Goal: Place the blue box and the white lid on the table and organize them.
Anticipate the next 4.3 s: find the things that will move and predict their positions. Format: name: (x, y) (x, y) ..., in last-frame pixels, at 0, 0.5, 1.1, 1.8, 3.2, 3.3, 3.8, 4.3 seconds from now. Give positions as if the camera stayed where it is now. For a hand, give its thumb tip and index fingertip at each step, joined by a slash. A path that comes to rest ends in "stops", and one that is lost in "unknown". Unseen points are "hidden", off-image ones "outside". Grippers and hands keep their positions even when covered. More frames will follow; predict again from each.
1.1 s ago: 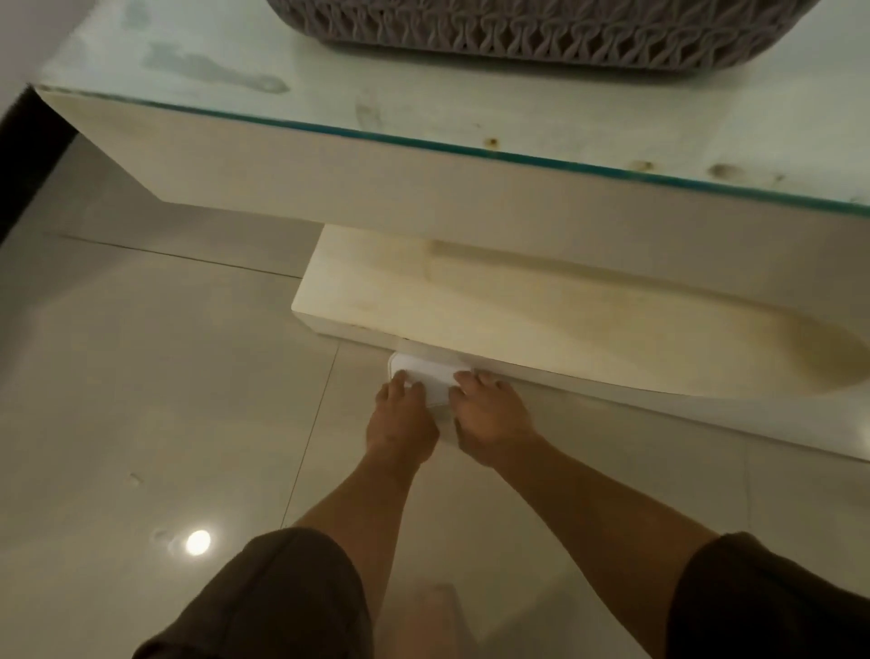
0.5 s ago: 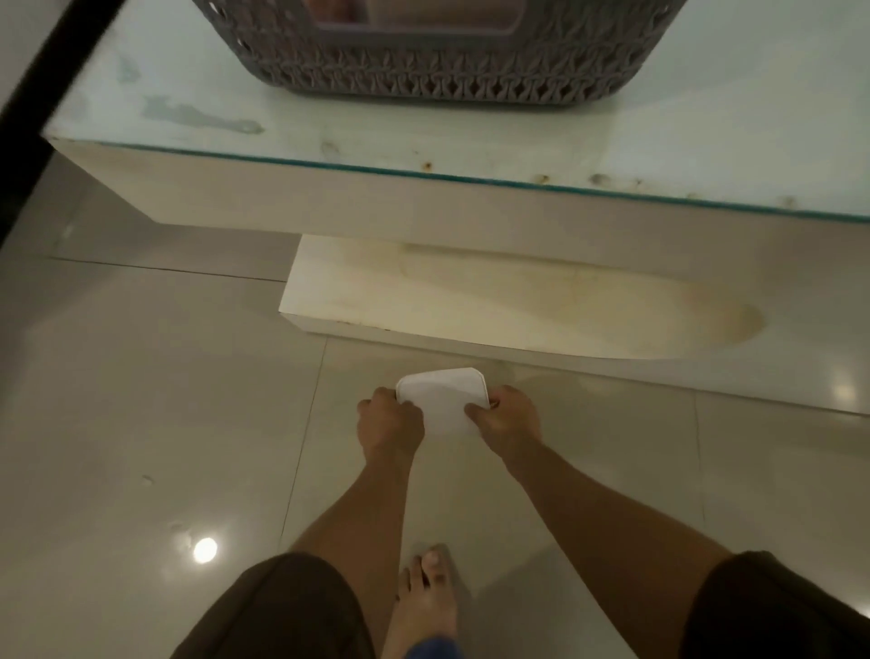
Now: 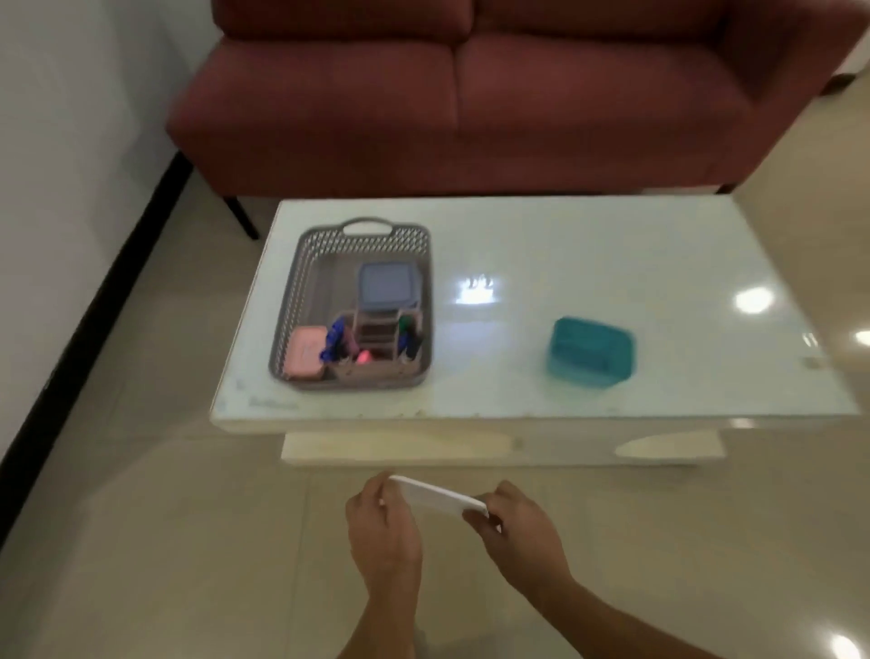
white plastic lid: (438, 496) (701, 255) (652, 258) (646, 247) (574, 164) (492, 46) (204, 81) (231, 149)
left hand: (386, 482)/(396, 472) (563, 318)/(540, 296) (559, 321)/(556, 326) (544, 326)/(543, 339) (525, 268)/(515, 277) (453, 230)/(446, 241) (308, 281)/(309, 286) (312, 309)/(307, 319)
right hand: (467, 511)/(469, 515) (641, 359)/(643, 319) (646, 351)/(631, 357) (633, 350)/(620, 364) (597, 296)/(598, 311) (530, 241)/(533, 254) (320, 220)/(327, 223) (318, 256)/(324, 259)

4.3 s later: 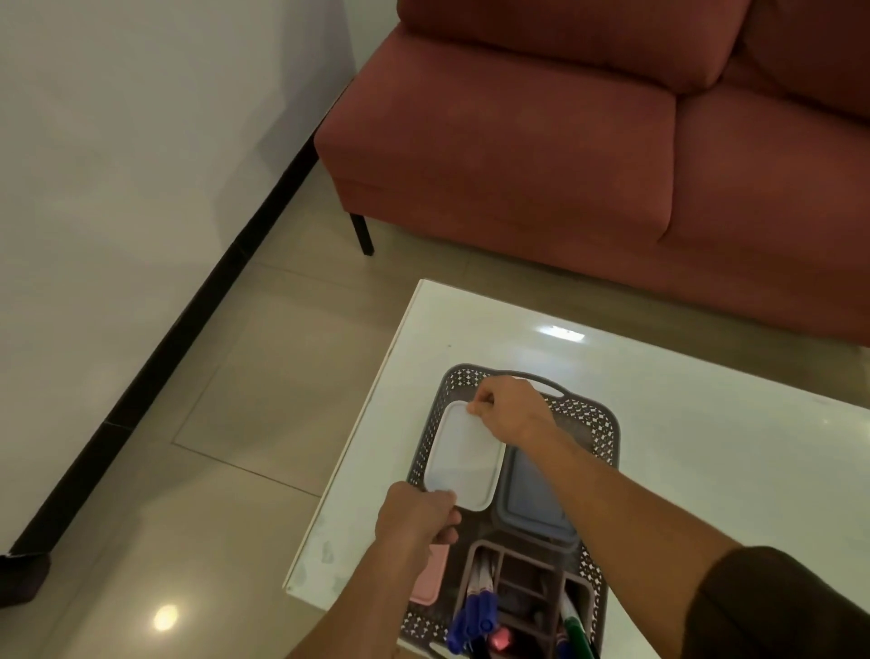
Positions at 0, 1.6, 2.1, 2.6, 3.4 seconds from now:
white plastic lid: (465, 455) (664, 504) stops
gray perforated basket: (510, 523) (510, 523) (510, 523) (509, 515) (595, 494)
square gray-blue lidded container: (536, 495) (547, 506) (569, 501) stops
left hand: (448, 496)/(437, 505) (549, 472)/(551, 458) (567, 396)/(573, 382) (515, 376)/(525, 366) (496, 402)/(476, 396)
right hand: (470, 403)/(476, 407) (587, 540)/(574, 511) outside (589, 636)/(573, 642) (733, 504)/(727, 518)

